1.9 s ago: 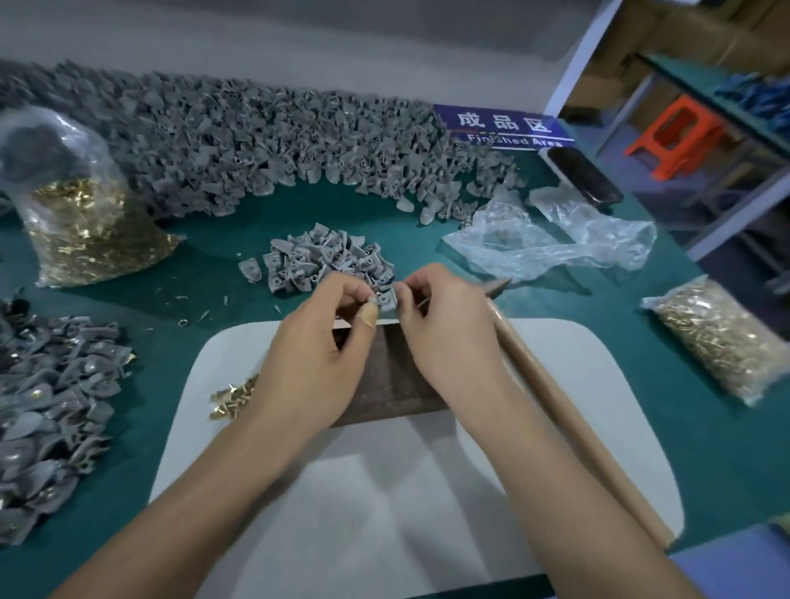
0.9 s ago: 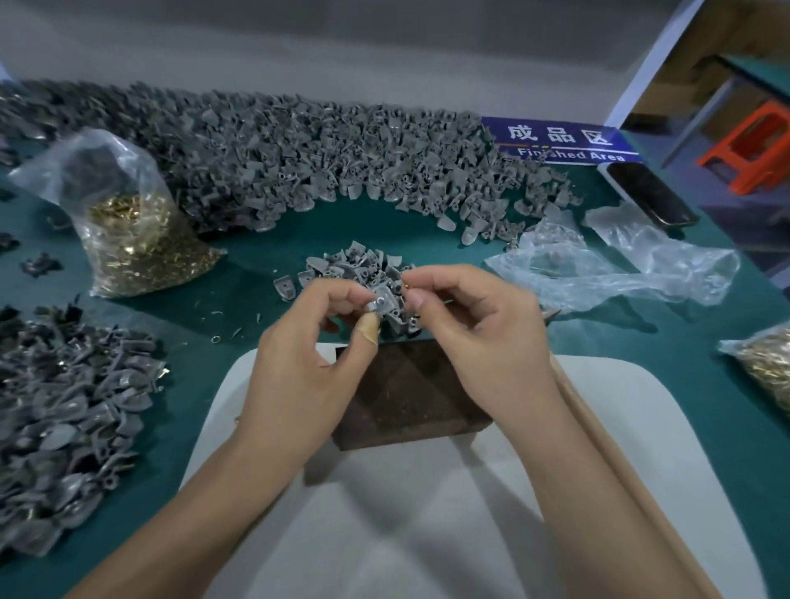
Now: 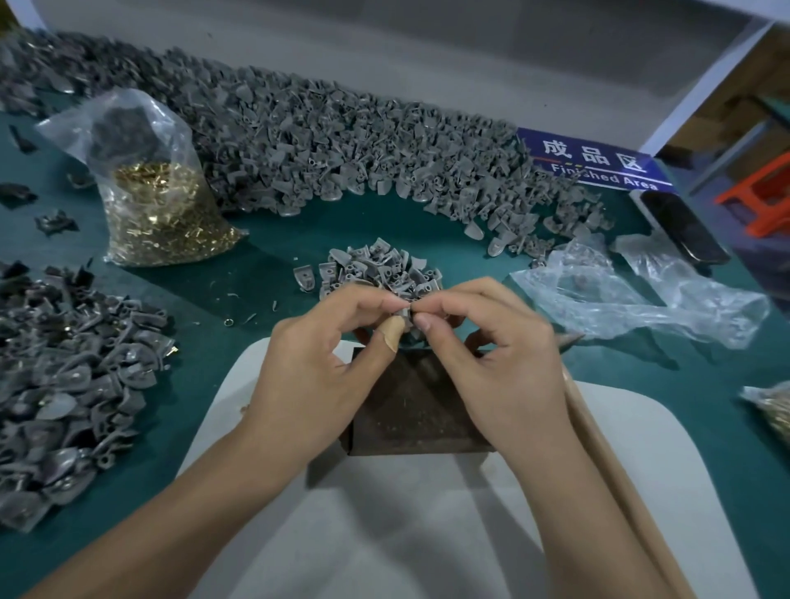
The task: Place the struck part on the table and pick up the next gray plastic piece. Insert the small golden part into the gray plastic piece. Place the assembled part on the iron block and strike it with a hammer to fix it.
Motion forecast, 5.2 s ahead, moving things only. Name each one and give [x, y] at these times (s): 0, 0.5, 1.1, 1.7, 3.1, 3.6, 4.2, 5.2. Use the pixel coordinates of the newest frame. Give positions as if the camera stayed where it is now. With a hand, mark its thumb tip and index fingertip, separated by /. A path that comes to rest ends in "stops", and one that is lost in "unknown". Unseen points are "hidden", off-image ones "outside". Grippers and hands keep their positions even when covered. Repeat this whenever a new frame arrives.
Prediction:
wooden-handled hammer: [611, 467] [611, 467] [611, 467] [611, 467] [520, 387] [511, 374] [519, 367] [509, 365]
gray plastic piece: [406, 312] [409, 320] [412, 311] [410, 302] [440, 370] stops
left hand: [398, 321]/[401, 305] [401, 326]/[403, 315] [406, 318]/[406, 303] [403, 313]/[405, 292] [432, 375]/[425, 370] [425, 374]/[424, 379] [421, 376]/[420, 380] [426, 375]/[418, 383]
right hand: [423, 316]/[417, 305] [421, 320]/[415, 314] [422, 316]/[423, 301] [426, 308]/[428, 277] [528, 404]/[513, 378] [527, 389]/[507, 372] [526, 391]/[507, 362] [514, 384]/[508, 385]

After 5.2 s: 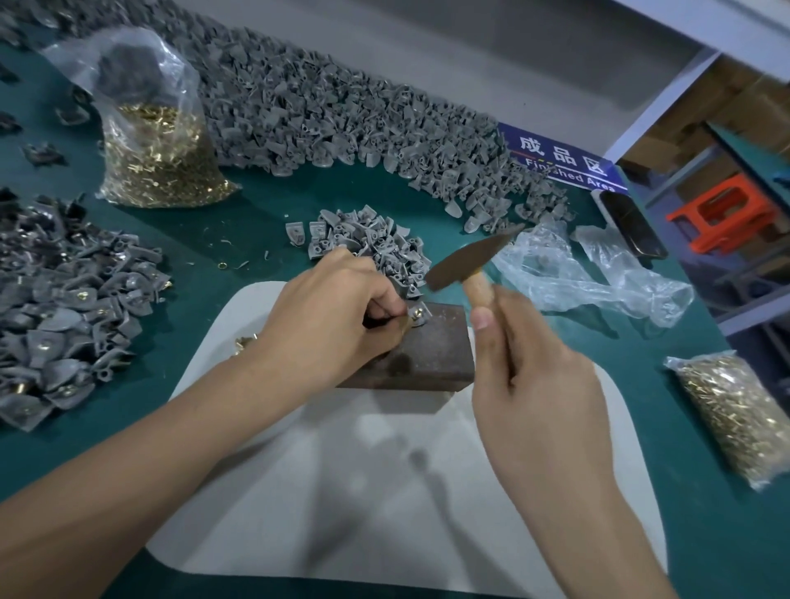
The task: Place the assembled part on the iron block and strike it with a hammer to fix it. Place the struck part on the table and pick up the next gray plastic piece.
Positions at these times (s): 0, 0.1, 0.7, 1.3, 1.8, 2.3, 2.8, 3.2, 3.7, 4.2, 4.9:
wooden-handled hammer: [480, 290] [469, 306] [500, 285] [469, 298] [488, 296] [497, 295] [500, 321] [529, 401] stops
gray plastic piece: [418, 314] [414, 318] [419, 312] [416, 313] [418, 312] [417, 313] [397, 298] [174, 302] hidden hidden hidden
left hand: [406, 319]/[399, 325] [405, 322]/[401, 325] [408, 320]/[402, 324] [404, 321]/[402, 322] [407, 320]/[400, 325] [407, 318]/[400, 321] [385, 299]/[384, 295] [157, 311]/[146, 315] [11, 277]/[19, 244] [206, 283]/[207, 299] [243, 269]/[245, 283]
right hand: [483, 314]/[477, 321] [476, 327]/[473, 341] [507, 309]/[491, 298] [476, 316]/[471, 323] [492, 319]/[481, 321] [502, 308]/[497, 330] [511, 321]/[505, 326] [241, 280]/[236, 290] [186, 270]/[172, 284] [232, 337]/[248, 339] [272, 335]/[272, 340]

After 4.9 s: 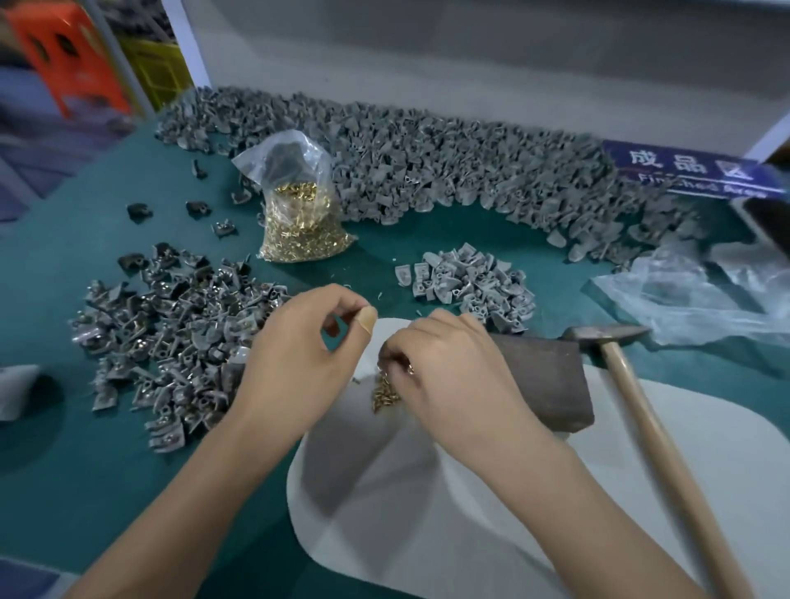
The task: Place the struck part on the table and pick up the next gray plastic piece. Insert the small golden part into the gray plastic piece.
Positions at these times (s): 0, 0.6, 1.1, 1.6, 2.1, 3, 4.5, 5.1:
gray plastic piece: hidden hidden [424, 269] [491, 276] [488, 288] stops
left hand: [368, 312]/[369, 323] [435, 283]/[433, 269] [421, 283]/[429, 252] [470, 287]/[481, 263] [484, 295]/[498, 274] [489, 298]/[505, 263] [485, 290]/[495, 263] [488, 307]/[495, 260]
right hand: [389, 367]/[389, 372] [528, 288]/[516, 280] [504, 303]/[498, 286] [525, 270]/[526, 264] [501, 285]/[499, 279] [505, 283]/[495, 278] [509, 282]/[503, 268] [504, 287]/[499, 278]

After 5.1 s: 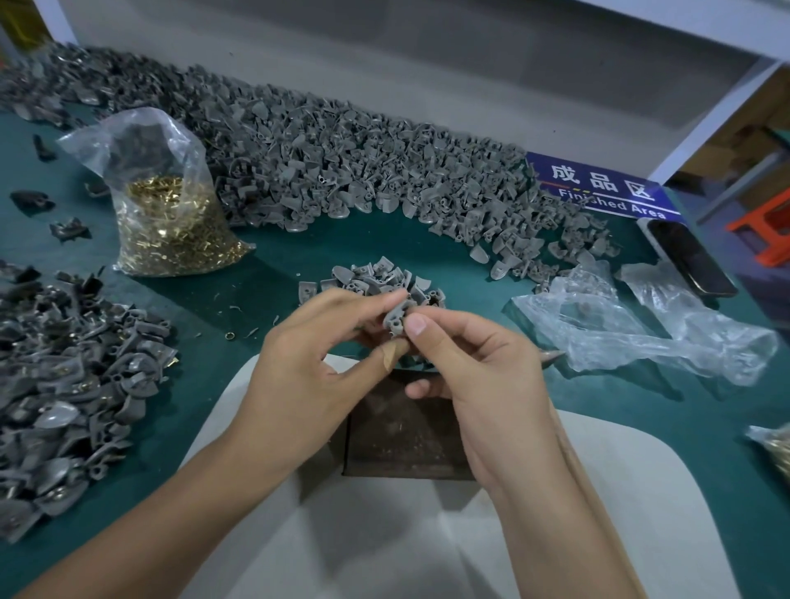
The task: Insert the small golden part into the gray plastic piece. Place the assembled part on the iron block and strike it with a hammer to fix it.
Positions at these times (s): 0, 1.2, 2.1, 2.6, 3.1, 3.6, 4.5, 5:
wooden-handled hammer: [578, 469] [578, 469] [578, 469] [578, 469] [578, 469] [578, 469] [578, 469] [541, 406]
gray plastic piece: [397, 319] [387, 317] [395, 321] [397, 315] [396, 322] [395, 323] [395, 309] [425, 358]
left hand: [395, 343]/[402, 289] [384, 323]/[386, 304] [393, 325]/[397, 311] [388, 318]/[395, 305] [389, 325]/[398, 314] [391, 327]/[396, 315] [387, 317]/[389, 301] [420, 361]/[422, 357]
right hand: [412, 321]/[405, 310] [404, 323]/[400, 311] [408, 329]/[402, 320] [408, 320]/[407, 315] [410, 333]/[407, 325] [406, 334]/[401, 324] [407, 320]/[405, 309] [537, 413]/[568, 405]

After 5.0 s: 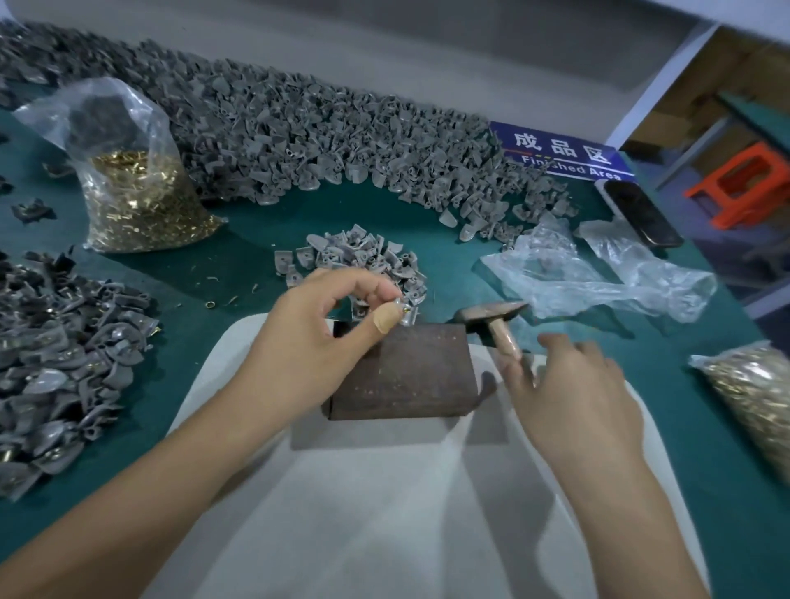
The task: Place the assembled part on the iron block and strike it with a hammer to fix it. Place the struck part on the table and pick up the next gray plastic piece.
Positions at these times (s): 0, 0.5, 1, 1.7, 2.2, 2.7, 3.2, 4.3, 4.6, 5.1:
wooden-handled hammer: [509, 345] [522, 313] [483, 331] [463, 329] [458, 336] [466, 323] [498, 313] [535, 414] stops
gray plastic piece: [400, 304] [405, 339] [408, 339] [407, 339] [400, 336] [405, 337] [405, 335] hidden hidden hidden
left hand: [396, 306]/[398, 303] [390, 336]/[389, 332] [390, 341]/[393, 340] [389, 336]/[392, 335] [392, 335]/[391, 331] [390, 336]/[393, 330] [391, 334]/[391, 329] [37, 348]/[18, 356] outside [161, 317]/[168, 329]
right hand: [507, 355]/[535, 347] [526, 350]/[536, 341] [500, 347]/[479, 311] [479, 351]/[466, 313] [469, 356]/[459, 325] [475, 345]/[461, 317] [509, 324]/[504, 323] [150, 337]/[174, 338] [202, 316]/[208, 322] [198, 395]/[221, 385]

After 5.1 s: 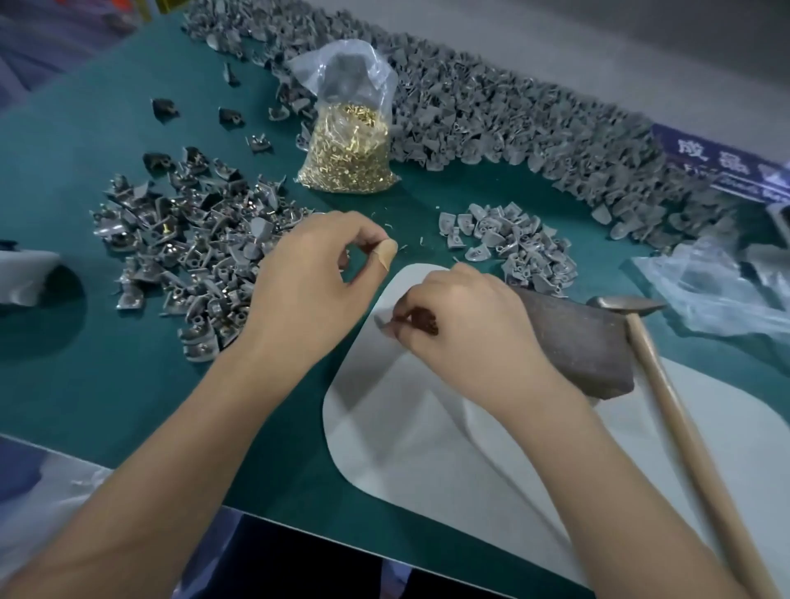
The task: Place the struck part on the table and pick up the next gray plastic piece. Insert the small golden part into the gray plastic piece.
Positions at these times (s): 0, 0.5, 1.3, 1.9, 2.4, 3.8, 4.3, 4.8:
wooden-handled hammer: [689, 432] [689, 432] [689, 432] [689, 432] [689, 432] [689, 432] [689, 432] [677, 341]
gray plastic piece: hidden hidden [470, 246] [536, 250] [537, 244] [544, 248] [561, 259] [588, 317]
small golden rivet: hidden hidden hidden hidden hidden [544, 249] [565, 282] [588, 317]
left hand: [386, 242]/[384, 254] [438, 217]/[434, 229] [461, 241]/[465, 234] [530, 255]/[534, 244] [527, 249]/[543, 228] [542, 249]/[545, 237] [551, 265]/[561, 250] [576, 316]/[588, 309]
right hand: [386, 315]/[396, 313] [531, 251]/[533, 253] [542, 261]/[540, 247] [550, 249]/[550, 239] [550, 249]/[548, 247] [553, 255]/[548, 253] [567, 268]/[564, 258] [665, 340]/[681, 337]

